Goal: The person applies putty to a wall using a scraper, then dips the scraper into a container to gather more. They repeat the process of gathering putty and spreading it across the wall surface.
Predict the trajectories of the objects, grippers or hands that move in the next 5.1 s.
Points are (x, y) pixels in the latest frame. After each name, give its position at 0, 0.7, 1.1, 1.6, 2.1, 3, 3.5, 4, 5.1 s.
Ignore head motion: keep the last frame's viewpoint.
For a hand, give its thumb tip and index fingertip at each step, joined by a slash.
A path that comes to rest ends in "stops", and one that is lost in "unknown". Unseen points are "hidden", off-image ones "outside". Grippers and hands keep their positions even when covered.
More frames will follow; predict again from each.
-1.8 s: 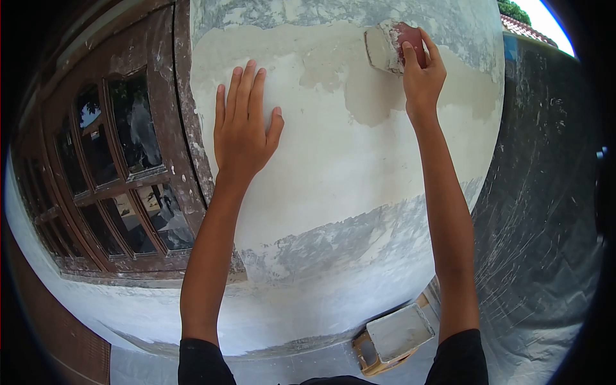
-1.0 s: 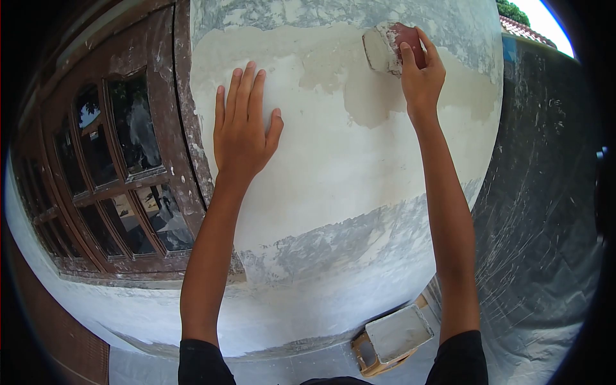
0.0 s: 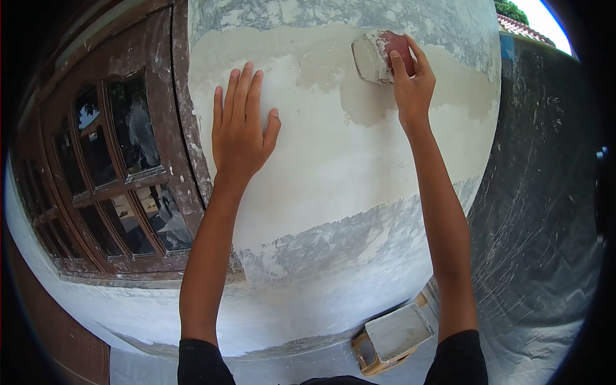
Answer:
red putty scraper: (382, 57) (399, 62) (387, 62) (394, 64) (351, 69) (351, 57) (393, 57) (382, 60) (401, 69)
right hand: (400, 51)/(409, 38) (408, 58)/(418, 48) (397, 58)/(406, 47) (404, 62)/(413, 51) (375, 63)/(385, 47) (365, 53)/(373, 35) (401, 55)/(410, 43) (394, 59)/(404, 46) (407, 65)/(417, 58)

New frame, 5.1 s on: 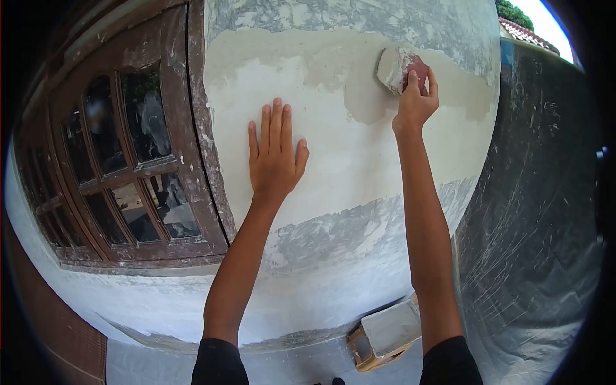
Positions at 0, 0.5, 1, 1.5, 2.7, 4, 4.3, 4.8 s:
red putty scraper: (401, 72) (375, 71) (371, 74) (388, 74) (378, 69) (386, 77) (438, 110) (437, 217)
right hand: (407, 69)/(417, 62) (389, 70)/(401, 59) (380, 72)/(391, 58) (395, 72)/(408, 63) (390, 65)/(403, 54) (405, 80)/(415, 68) (447, 111)/(450, 105) (444, 215)/(442, 210)

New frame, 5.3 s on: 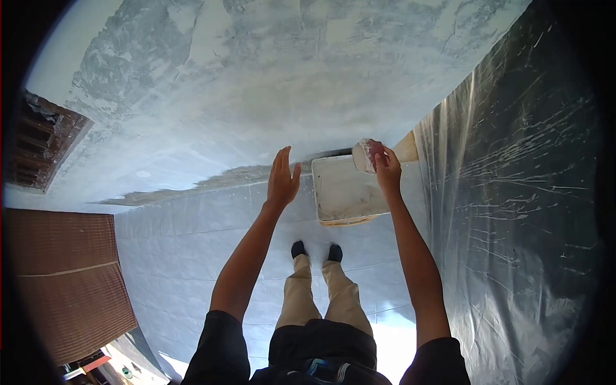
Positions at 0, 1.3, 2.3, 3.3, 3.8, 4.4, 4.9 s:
red putty scraper: (369, 156) (366, 202) (372, 205) (370, 204) (359, 205) (342, 186) (364, 124)
left hand: (298, 164)/(288, 146) (319, 218)/(313, 210) (318, 218)/(312, 211) (315, 221)/(310, 213) (314, 222)/(309, 214) (302, 209)/(296, 199) (268, 150)/(259, 132)
right hand: (375, 153)/(379, 146) (375, 205)/(369, 202) (381, 203)/(374, 199) (372, 198)/(368, 193) (360, 199)/(357, 194) (348, 183)/(345, 178) (377, 126)/(375, 113)

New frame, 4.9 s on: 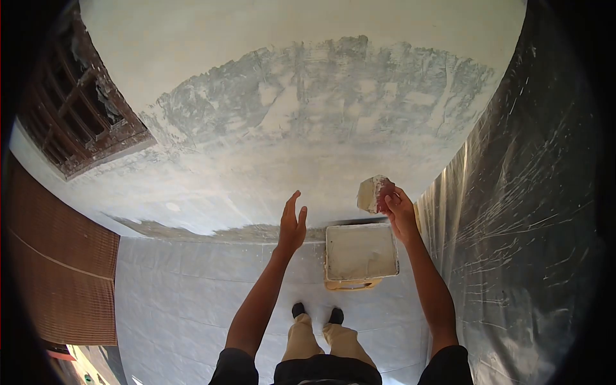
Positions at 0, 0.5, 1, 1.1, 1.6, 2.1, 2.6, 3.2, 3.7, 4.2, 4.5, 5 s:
red putty scraper: (376, 194) (402, 54) outside hidden hidden outside outside (120, 2) hidden hidden hidden hidden
left hand: (304, 207)/(298, 192) (223, 106)/(218, 83) (123, 32)/(120, 13) (117, 24)/(112, 6) (111, 17)/(100, 3) (111, 15)/(100, 1) (113, 15)/(101, 1) (112, 9)/outside (121, 6)/outside stops
right hand: (385, 195)/(384, 186) (416, 65)/(412, 54) outside outside unknown

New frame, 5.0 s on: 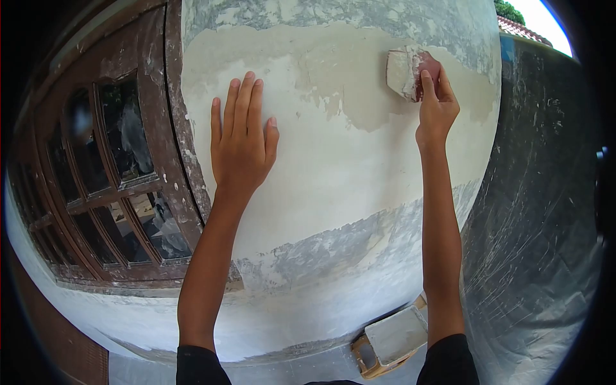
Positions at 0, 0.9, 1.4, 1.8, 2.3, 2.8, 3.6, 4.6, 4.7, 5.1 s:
red putty scraper: (412, 74) (344, 65) (412, 65) (417, 73) (405, 68) (416, 76) (401, 61) (440, 88) (445, 91) (390, 85)
right hand: (422, 71)/(431, 63) (358, 60)/(371, 36) (423, 60)/(433, 53) (425, 70)/(434, 63) (414, 64)/(423, 55) (426, 73)/(434, 64) (409, 54)/(417, 46) (452, 86)/(458, 83) (453, 87)/(459, 83) (404, 83)/(412, 70)

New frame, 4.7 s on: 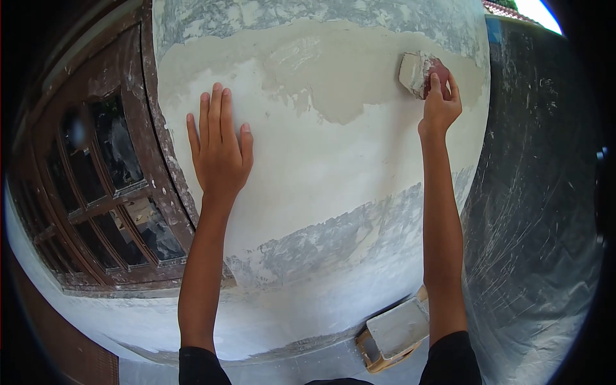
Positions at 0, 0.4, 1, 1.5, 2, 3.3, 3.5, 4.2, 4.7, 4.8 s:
red putty scraper: (424, 76) (361, 76) (349, 84) (370, 87) (436, 103) (418, 309) (415, 324) (416, 332) stops
left hand: (239, 127)/(228, 90) (240, 129)/(228, 92) (250, 147)/(236, 114) (256, 158)/(240, 126) (257, 160)/(239, 129) (380, 328)/(373, 318) (380, 345)/(373, 338) unknown
right hand: (431, 72)/(439, 67) (375, 72)/(384, 58) (362, 79)/(371, 63) (385, 84)/(393, 69) (444, 103)/(450, 100) (420, 307)/(420, 302) (416, 322)/(416, 318) (419, 330)/(418, 327) stops

